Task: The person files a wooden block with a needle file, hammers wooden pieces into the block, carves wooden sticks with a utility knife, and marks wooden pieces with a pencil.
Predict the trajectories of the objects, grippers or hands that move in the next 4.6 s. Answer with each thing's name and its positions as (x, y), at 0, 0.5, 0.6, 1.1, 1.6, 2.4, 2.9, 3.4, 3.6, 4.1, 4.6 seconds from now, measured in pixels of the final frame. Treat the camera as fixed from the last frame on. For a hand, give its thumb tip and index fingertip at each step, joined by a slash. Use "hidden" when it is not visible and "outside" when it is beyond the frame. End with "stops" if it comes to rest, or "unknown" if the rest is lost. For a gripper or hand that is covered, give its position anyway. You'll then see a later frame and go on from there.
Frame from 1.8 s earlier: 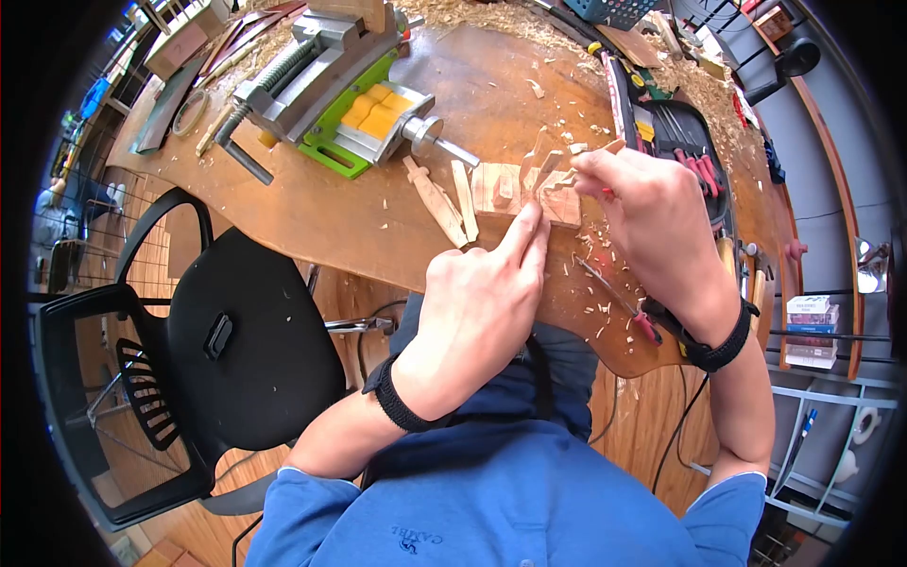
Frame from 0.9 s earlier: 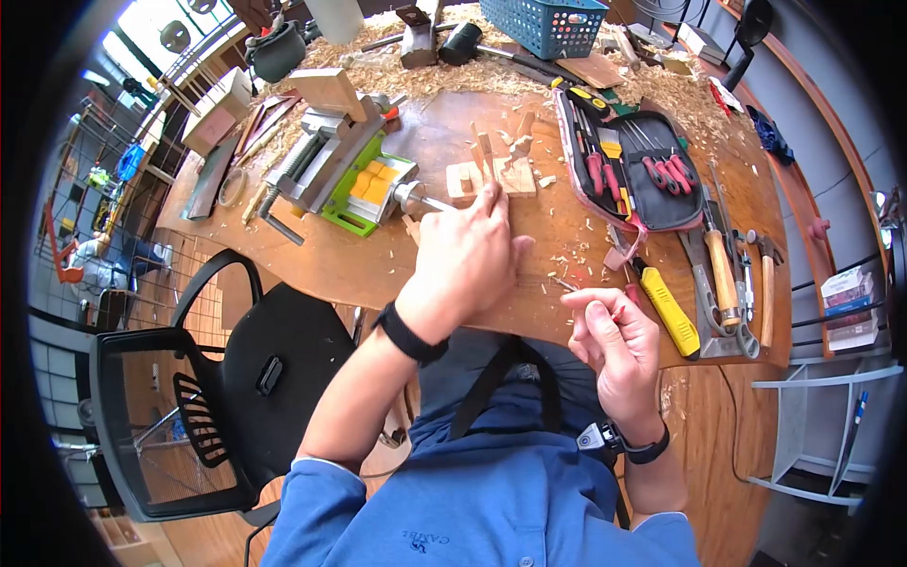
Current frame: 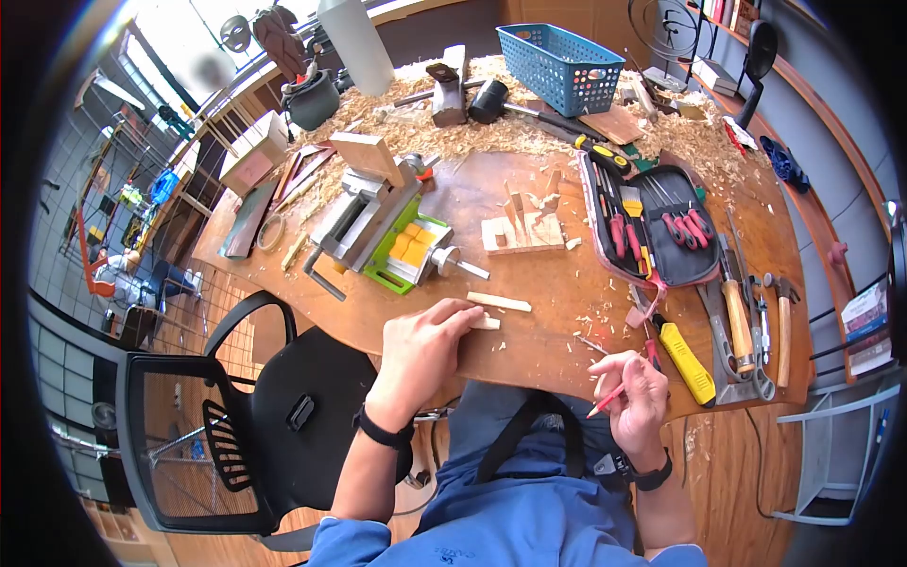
red pencil: (609, 398) (601, 394) (603, 394) (627, 400) (628, 393) (630, 381) (635, 388) (618, 336) (611, 319) stops
carved wooden dagger: (472, 320) (536, 352) (545, 352) (546, 360) (547, 381) (546, 363) (561, 366) (546, 343) (543, 342) (523, 336) (508, 334)
red-handled needle file: (597, 347) (597, 347) (597, 347) (597, 347) (597, 347) (597, 347) (597, 347) (597, 347) (597, 347) (619, 358) (629, 360)
left hand: (462, 327)/(476, 315) (517, 358)/(536, 337) (527, 359)/(546, 338) (550, 365)/(553, 301) (553, 381)/(560, 329) (554, 389)/(549, 349) (561, 386)/(568, 351) (537, 353)/(556, 338) (533, 348)/(553, 336) (504, 323)/(535, 338) (480, 324)/(516, 332)
right hand: (637, 356)/(591, 372) (629, 368)/(598, 390) (626, 367)/(600, 394) (658, 360)/(625, 397) (578, 370)/(581, 353) (587, 369)/(589, 344) (598, 367)/(592, 343) (630, 352)/(608, 313) (639, 343)/(618, 308) (648, 395)/(646, 373) (655, 390)/(658, 373)

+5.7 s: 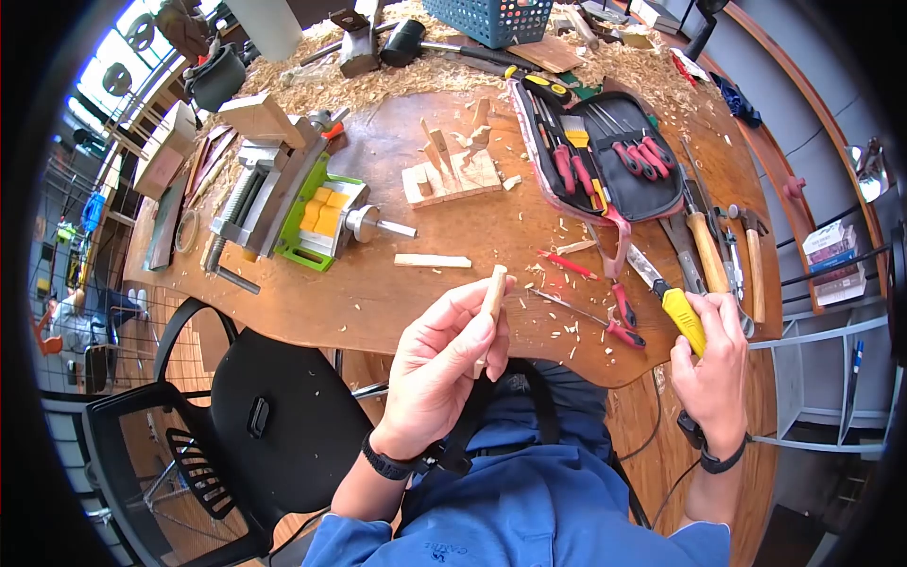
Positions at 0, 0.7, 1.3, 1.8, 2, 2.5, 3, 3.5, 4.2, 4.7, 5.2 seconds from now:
carved wooden dagger: (492, 302) (494, 307) (497, 302) (483, 308) (491, 313) (503, 319) (498, 329) (493, 327) (494, 323) (492, 329) (489, 330)
yellow utility knife: (679, 312) (658, 288) (658, 288) (692, 306) (702, 311) (563, 335) (555, 343) stops
left hand: (479, 325)/(501, 279) (500, 334)/(493, 277) (486, 322)/(510, 276) (467, 306)/(507, 271) (470, 304)/(514, 277) (498, 333)/(524, 300) (517, 346)/(514, 299) (519, 341)/(510, 307) (519, 335)/(511, 304) (518, 332)/(509, 334) (523, 336)/(519, 317)
right hand: (690, 340)/(692, 295) (670, 313)/(673, 266) (668, 311)/(670, 271) (699, 333)/(707, 284) (702, 339)/(714, 281) (552, 366)/(567, 290) (543, 371)/(557, 301) (536, 371)/(552, 301) (537, 364)/(554, 299) stops

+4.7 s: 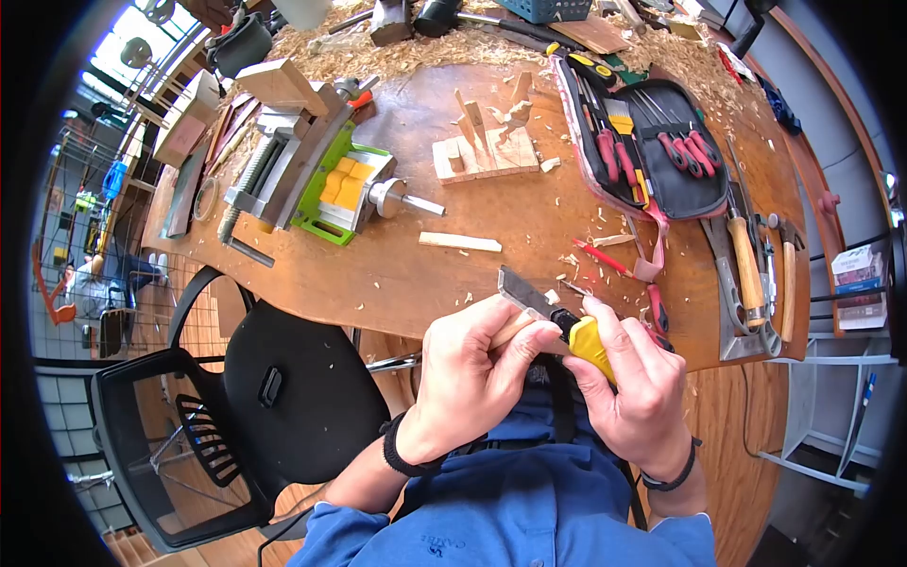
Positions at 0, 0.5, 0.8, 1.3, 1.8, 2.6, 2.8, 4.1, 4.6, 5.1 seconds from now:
carved wooden dagger: (519, 323) (516, 323) (511, 323) (523, 300) (517, 308) stops
left hand: (547, 329)/(537, 330) (551, 333)/(549, 312) (548, 320)/(543, 322) (555, 307)/(561, 284) (554, 318)/(550, 300) (556, 317)/(551, 298) (554, 321)/(558, 298) (556, 311)/(546, 312) (560, 308)/(563, 298) (558, 313)/(549, 310)
right hand: (564, 361)/(590, 297) (561, 362)/(588, 296) (564, 354)/(590, 290) (568, 342)/(591, 280) stops

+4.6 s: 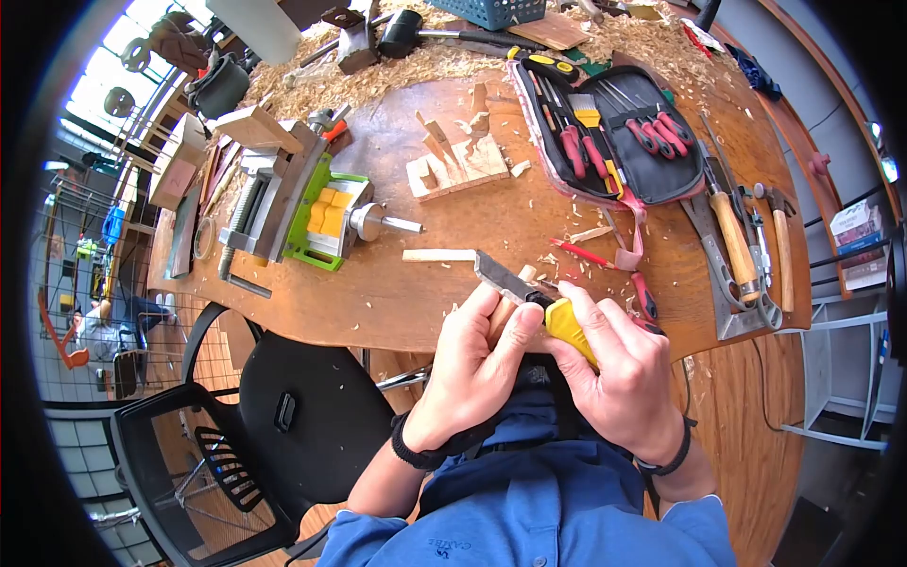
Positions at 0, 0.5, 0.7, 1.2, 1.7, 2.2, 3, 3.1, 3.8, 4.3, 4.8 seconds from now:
carved wooden dagger: (505, 309) (504, 314) (505, 313) (508, 309) (506, 308) (506, 313) (513, 305) (516, 303) (534, 281) (434, 306) (392, 284)
yellow utility knife: (563, 320) (564, 322) (565, 319) (568, 320) (571, 316) (567, 323) (567, 323) (569, 322) (622, 287) (649, 272) (648, 265)
left hand: (537, 308)/(541, 297) (537, 313)/(530, 311) (540, 308)/(531, 304) (539, 308)/(534, 297) (537, 303)/(525, 314) (538, 310)/(538, 292) (545, 303)/(537, 297) (542, 303)/(539, 293) (523, 304)/(516, 289) (415, 320)/(426, 281) (188, 220)/(189, 213)
right hand: (549, 343)/(567, 280) (551, 345)/(569, 282) (554, 340)/(571, 278) (555, 342)/(572, 279) (555, 338)/(574, 274) (553, 344)/(570, 281) (553, 342)/(570, 277) (555, 339)/(574, 275) (610, 297)/(622, 257) (652, 288)/(653, 248) (656, 276)/(659, 248)

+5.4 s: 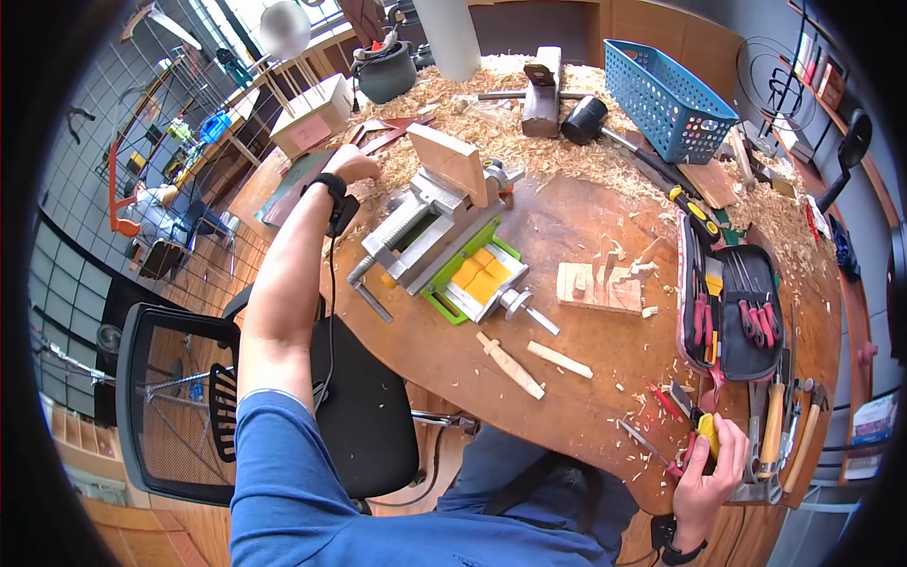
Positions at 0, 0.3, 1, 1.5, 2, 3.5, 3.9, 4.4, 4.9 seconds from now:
yellow utility knife: (707, 430) (707, 429) (708, 437) (719, 448) stops
thin curved wooden sword: hidden hidden hidden (663, 450) (672, 460) (661, 471) (657, 465) (666, 452) (652, 440)
left hand: (377, 176)/(359, 175) (366, 165)/(361, 168) (488, 299)/(495, 253) (637, 467)/(651, 425) (620, 452)/(624, 442) (626, 470)/(635, 455) (622, 466)/(630, 450) (589, 418)/(591, 430) (630, 482)/(631, 472)
right hand: (708, 440)/(719, 419) (706, 439)/(719, 418) (706, 450)/(723, 428) (678, 450)/(692, 426) (696, 458)/(709, 440) (688, 469)/(697, 466) (682, 465)/(692, 459) (684, 464)/(704, 454) (660, 482)/(661, 484)

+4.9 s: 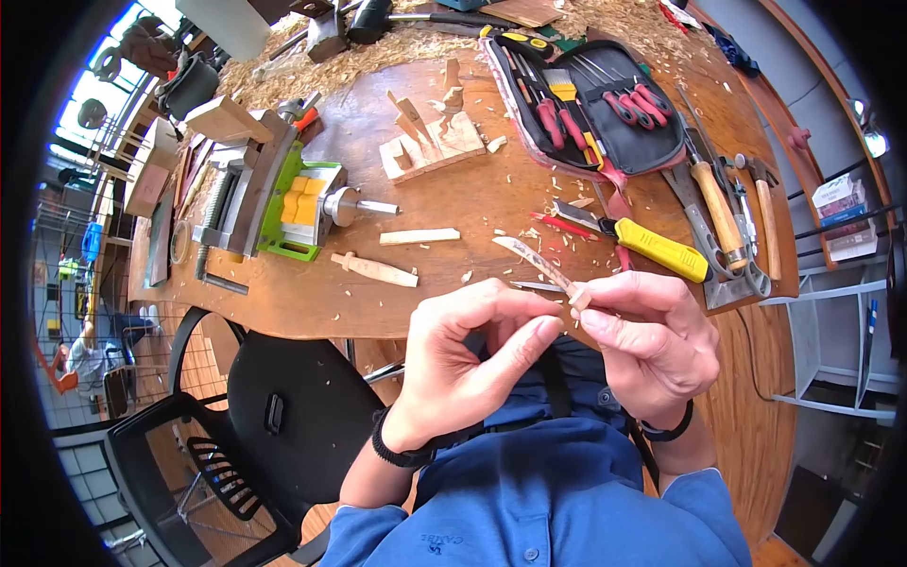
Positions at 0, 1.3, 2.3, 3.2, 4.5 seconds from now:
red pencil: (565, 225) (551, 223) (575, 281) (568, 293) (546, 285)
thin curved wooden sword: (541, 265) (502, 282) (500, 309) (506, 312) (507, 313)
left hand: (551, 329)/(546, 317) (489, 301)/(485, 296) (470, 310)/(497, 289) (500, 331)/(497, 308) (489, 329)/(500, 309)
right hand: (588, 314)/(585, 315) (595, 242)/(575, 223) (567, 282)/(565, 276) (552, 292)/(555, 279) (525, 283)/(530, 280)

